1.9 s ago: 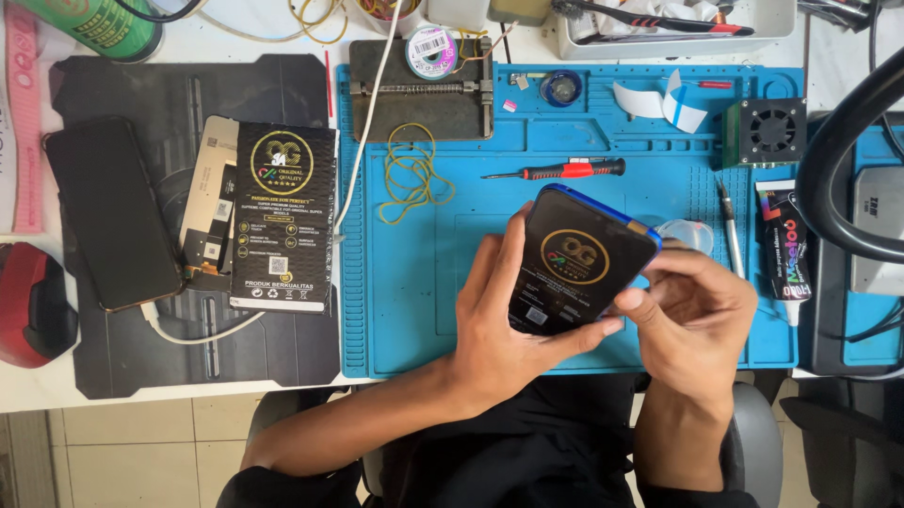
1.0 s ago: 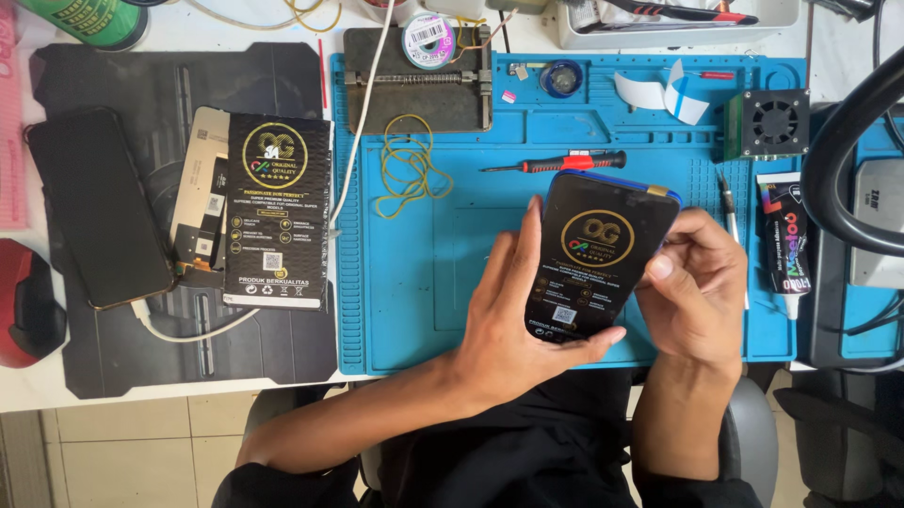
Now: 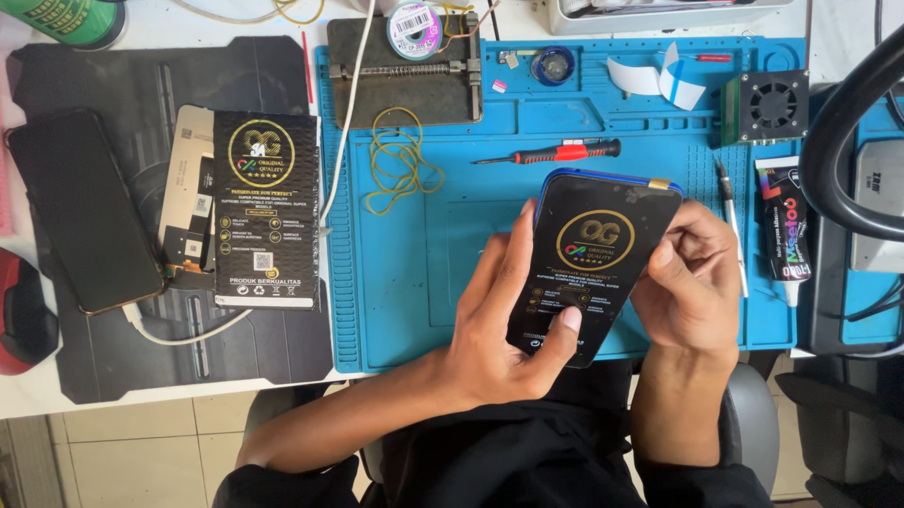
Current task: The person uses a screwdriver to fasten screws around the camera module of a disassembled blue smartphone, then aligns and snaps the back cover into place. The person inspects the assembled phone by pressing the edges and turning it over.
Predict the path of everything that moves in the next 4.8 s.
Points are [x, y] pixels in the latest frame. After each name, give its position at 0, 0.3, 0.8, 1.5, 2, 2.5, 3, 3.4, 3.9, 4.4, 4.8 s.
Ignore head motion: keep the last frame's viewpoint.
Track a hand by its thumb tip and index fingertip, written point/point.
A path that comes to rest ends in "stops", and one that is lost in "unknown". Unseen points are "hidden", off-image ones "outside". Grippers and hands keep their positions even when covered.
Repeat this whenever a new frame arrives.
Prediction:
blue smartphone with printed screen film: [592, 265] [583, 263] [577, 261] [583, 260] [578, 266] [580, 272] [562, 265] [553, 269] [529, 270] [551, 283] [540, 275]
left hand: [569, 313]/[521, 211] [560, 322]/[512, 210] [555, 322]/[505, 207] [611, 339]/[512, 198] [602, 344]/[512, 200] [598, 350]/[516, 201] [586, 333]/[517, 184] [571, 325]/[532, 192] [499, 306]/[578, 204] [571, 328]/[541, 201] [585, 321]/[523, 209]
right hand: [661, 249]/[650, 242] [657, 240]/[648, 241] [655, 237]/[633, 232] [651, 242]/[624, 207] [652, 264]/[619, 227] [660, 291]/[625, 282] [619, 309]/[606, 315] [611, 323]/[603, 328] [630, 323]/[633, 321] [642, 266]/[634, 257] [590, 277]/[592, 260]

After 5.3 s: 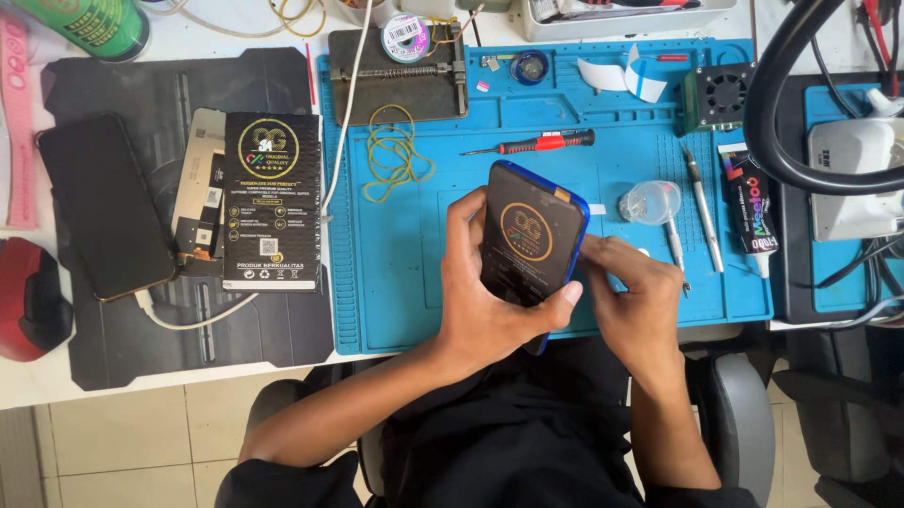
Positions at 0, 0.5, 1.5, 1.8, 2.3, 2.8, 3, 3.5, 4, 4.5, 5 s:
blue smartphone with printed screen film: [530, 254] [536, 246] [568, 230] [578, 239] [585, 244] [587, 246] [586, 248] [588, 249] [586, 235] [551, 280] [544, 283]
left hand: [577, 287]/[504, 191] [587, 278]/[503, 194] [539, 252]/[520, 170] [529, 250]/[531, 177] [517, 238]/[538, 188] [514, 238]/[534, 198] [515, 239]/[535, 199] [524, 243]/[541, 198] [542, 261]/[547, 194] [523, 300]/[557, 269] [523, 301]/[548, 271]
right hand: [591, 261]/[580, 241] [593, 250]/[584, 229] [630, 225]/[559, 212] [628, 231]/[559, 219] [641, 239]/[557, 228] [641, 243]/[557, 233] [642, 243]/[558, 230] [643, 245]/[565, 233] [635, 243]/[563, 217] [653, 278]/[633, 262] [627, 307]/[611, 288]

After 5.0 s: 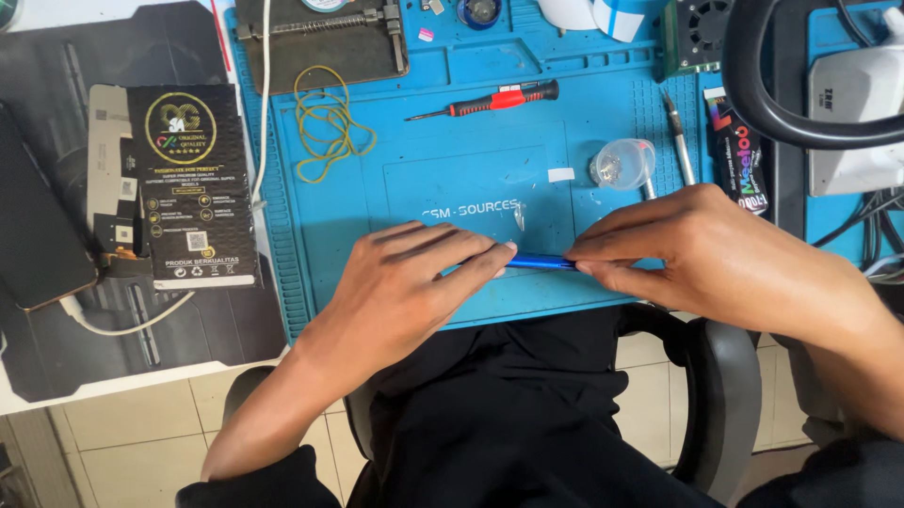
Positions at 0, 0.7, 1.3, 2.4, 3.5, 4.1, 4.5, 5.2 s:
blue smartphone with printed screen film: [506, 261] [502, 263] [490, 263] [476, 267] [445, 225] [456, 234] [458, 229] [480, 237]
left hand: [482, 283]/[506, 250] [498, 281]/[502, 251] [508, 280]/[514, 179] [505, 293]/[509, 168] [505, 267]/[354, 97] [521, 276]/[390, 114] [520, 274]/[390, 111] [535, 286]/[430, 128]
right hand: [597, 283]/[581, 262] [584, 308]/[577, 282] [586, 301]/[552, 273] [561, 303]/[552, 280] [514, 264]/[508, 235] [525, 251]/[516, 162] [531, 263]/[524, 165] [555, 239]/[554, 189]

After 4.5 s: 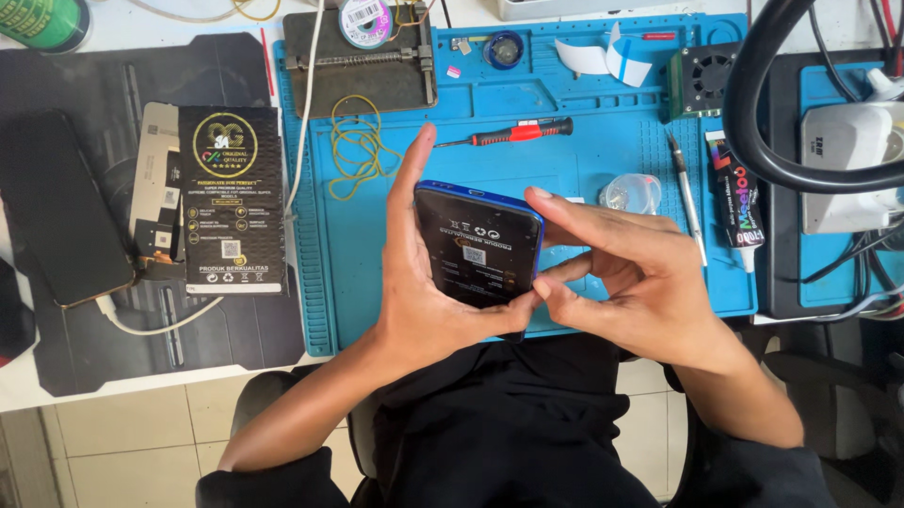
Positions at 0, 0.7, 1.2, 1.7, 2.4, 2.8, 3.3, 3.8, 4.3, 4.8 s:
blue smartphone with printed screen film: [479, 251] [498, 259] [506, 269] [515, 283] [527, 291] [505, 288] [514, 282] stops
left hand: [534, 295]/[424, 142] [547, 307]/[458, 159] [547, 313]/[472, 166] [540, 319]/[501, 190] [520, 315]/[521, 215] [522, 290]/[584, 241] [541, 294]/[612, 273] [534, 298]/[629, 280] [541, 297]/[643, 284] [541, 301]/[652, 296]
right hand: [544, 285]/[542, 196] [568, 264]/[568, 218] [576, 261]/[571, 223] [591, 276]/[592, 249] [584, 307]/[555, 262] [599, 309]/[593, 283] [614, 309]/[613, 281] [617, 310]/[614, 290] [620, 312]/[603, 294] [618, 332]/[585, 298]

